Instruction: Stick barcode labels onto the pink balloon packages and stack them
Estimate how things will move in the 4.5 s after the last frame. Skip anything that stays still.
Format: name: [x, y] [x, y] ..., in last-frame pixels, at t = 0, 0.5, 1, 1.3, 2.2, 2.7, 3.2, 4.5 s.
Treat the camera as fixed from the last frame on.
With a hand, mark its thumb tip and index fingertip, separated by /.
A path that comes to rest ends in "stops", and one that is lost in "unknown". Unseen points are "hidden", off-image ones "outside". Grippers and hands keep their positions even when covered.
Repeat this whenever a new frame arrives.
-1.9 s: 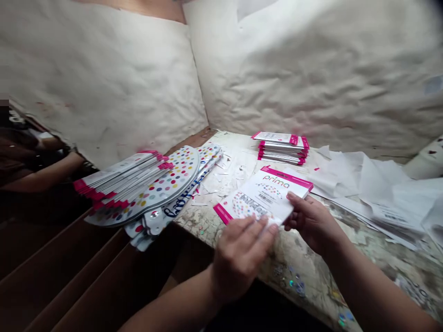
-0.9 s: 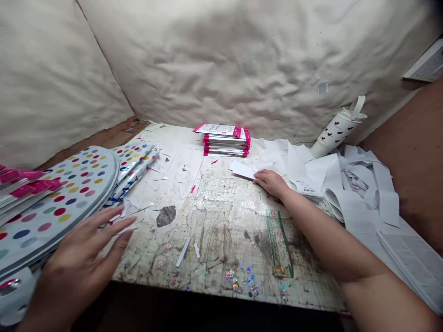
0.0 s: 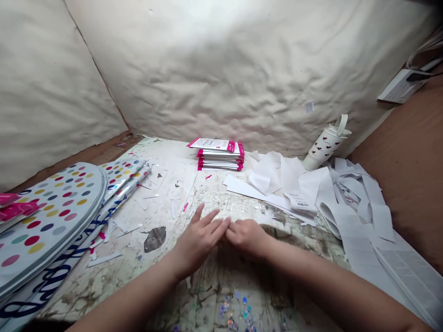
bundle of pink balloon packages: [215, 145] [207, 143] [214, 141] [215, 141] [230, 128] [307, 219] [261, 249] [314, 219]
white paper strip: [232, 221] [210, 224] [212, 230] [211, 229] [240, 219] [248, 241] [236, 326] [222, 271]
left hand: [218, 230]/[227, 227] [203, 241]/[209, 241] [203, 254]/[214, 245] [203, 252]/[214, 245] [261, 270]/[252, 239] [236, 243]/[249, 229] [240, 227]/[247, 209] [215, 221]/[225, 218]
right hand: [229, 237]/[229, 235] [218, 152]/[215, 150] [229, 148]/[217, 146] [227, 152]/[220, 146] [253, 143]/[244, 120] [347, 224]/[318, 194] [296, 267]/[281, 279] [320, 230]/[322, 216]

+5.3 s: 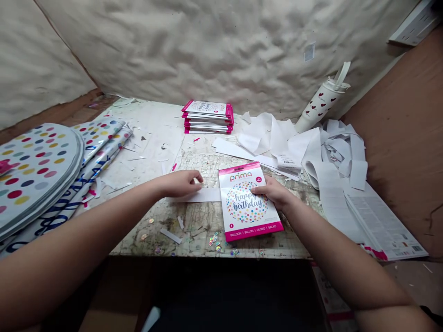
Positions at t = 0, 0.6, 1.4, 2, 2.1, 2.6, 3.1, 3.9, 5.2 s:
bundle of pink balloon packages: [247, 200] [229, 200] stops
white paper strip: [213, 195] [251, 184] [251, 184] [251, 184] [251, 184] [251, 184] [193, 197] [227, 185] [233, 189]
barcode label backing strip: [282, 148] [280, 140] [300, 142] [294, 137] [293, 138] [271, 135] stops
barcode label: hidden hidden [300, 154] [298, 152] [298, 155] [317, 152] [257, 163] [232, 164] [231, 172]
left hand: [203, 188]/[202, 185] [202, 174]/[197, 171] [303, 141]/[300, 144] [307, 139]/[298, 141] [303, 140]/[296, 141] [268, 120]/[263, 124] [187, 204]/[180, 200] [231, 192]/[223, 194] [232, 189]/[233, 195]
right hand: [251, 192]/[250, 181] [273, 160]/[279, 154] [306, 153]/[306, 145] [312, 157]/[306, 157] [310, 158]/[307, 154] [297, 177]/[314, 152] [267, 190]/[261, 161] [232, 200]/[235, 168] [247, 210]/[240, 177]

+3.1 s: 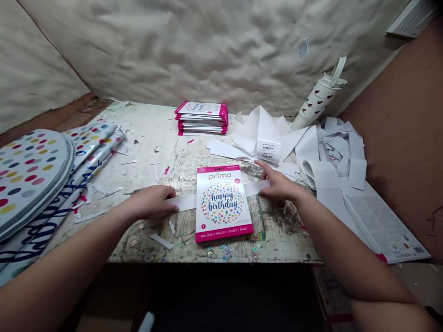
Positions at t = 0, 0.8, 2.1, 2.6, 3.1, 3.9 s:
white paper strip: [188, 201] [221, 188] [227, 193] [224, 196] [223, 196] [218, 194]
barcode label: [252, 165] [224, 168] [224, 175] [226, 171] [228, 194] [220, 193]
left hand: [179, 209]/[172, 205] [222, 196]/[215, 199] [224, 193]/[226, 199] [233, 223]/[227, 201] [232, 223]/[228, 202] [227, 243]/[232, 211]
right hand: [262, 192]/[256, 163] [225, 204]/[227, 171] [241, 214]/[232, 181] [239, 202]/[237, 179] [232, 190]/[237, 190] [233, 183]/[235, 182]

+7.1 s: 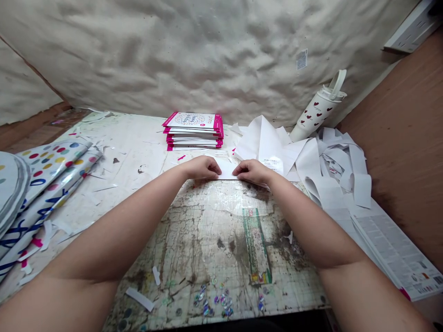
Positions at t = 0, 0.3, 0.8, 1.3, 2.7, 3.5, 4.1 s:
bundle of pink balloon packages: [193, 121] [193, 121] [193, 121] [193, 121] [183, 115] [182, 110] [240, 257]
white paper strip: [227, 169] [227, 170] [229, 170] [231, 167] [228, 231] [225, 227] [252, 222]
left hand: [219, 180]/[220, 176] [219, 180]/[221, 174] [189, 194]/[188, 186] [217, 174]/[221, 178] [152, 228]/[166, 229] [149, 236]/[164, 224] [205, 279]/[205, 241]
right hand: [238, 180]/[233, 176] [237, 181]/[233, 176] [237, 180]/[234, 174] [236, 180]/[229, 179] [196, 130]/[189, 124] [207, 118]/[199, 113] [288, 264]/[288, 226]

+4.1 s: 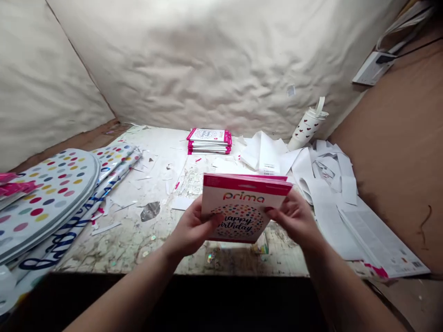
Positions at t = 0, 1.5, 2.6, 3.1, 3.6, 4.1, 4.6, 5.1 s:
bundle of pink balloon packages: [242, 208] [222, 213] stops
white paper strip: [188, 203] [188, 203] [188, 203] [253, 209] [249, 211] [222, 202] [225, 202] [228, 206]
barcode label: hidden [269, 171] [284, 164] [261, 187] [253, 184] [226, 179] [226, 191] [228, 194]
left hand: [221, 216]/[220, 200] [190, 205]/[195, 193] [287, 152]/[283, 157] [196, 190]/[198, 187] [179, 210]/[170, 209] [221, 204]/[217, 204] [224, 208]/[221, 207] [226, 205]/[224, 210]
right hand: [271, 208]/[272, 188] [272, 166]/[281, 161] [292, 170]/[287, 166] [272, 216]/[269, 188] [268, 212]/[261, 188] [229, 206]/[231, 178] [237, 225]/[231, 194] [241, 227]/[234, 195]

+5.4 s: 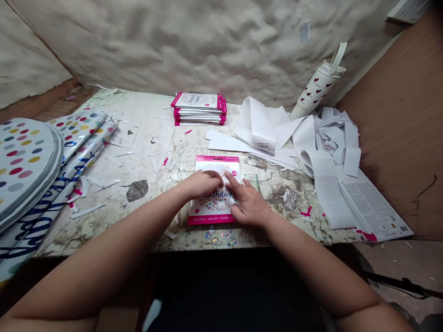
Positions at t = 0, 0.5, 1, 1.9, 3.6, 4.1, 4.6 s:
bundle of pink balloon packages: [216, 191] [216, 191] [216, 191] [210, 190] outside hidden hidden
white paper strip: [223, 181] [220, 186] [219, 185] [210, 183] hidden hidden hidden
white paper strip: hidden hidden hidden hidden [226, 143] [202, 186] [180, 177]
barcode label: [220, 169] [224, 174] [223, 184] [212, 182] hidden hidden hidden
left hand: [219, 185]/[221, 190] [232, 211]/[226, 190] [232, 212]/[226, 191] [225, 236]/[225, 202] unknown
right hand: [237, 206]/[227, 173] [230, 175]/[233, 174] [224, 181]/[231, 181] [228, 161]/[229, 164] [233, 150]/[232, 147] [208, 185]/[212, 185] [207, 115]/[196, 106]

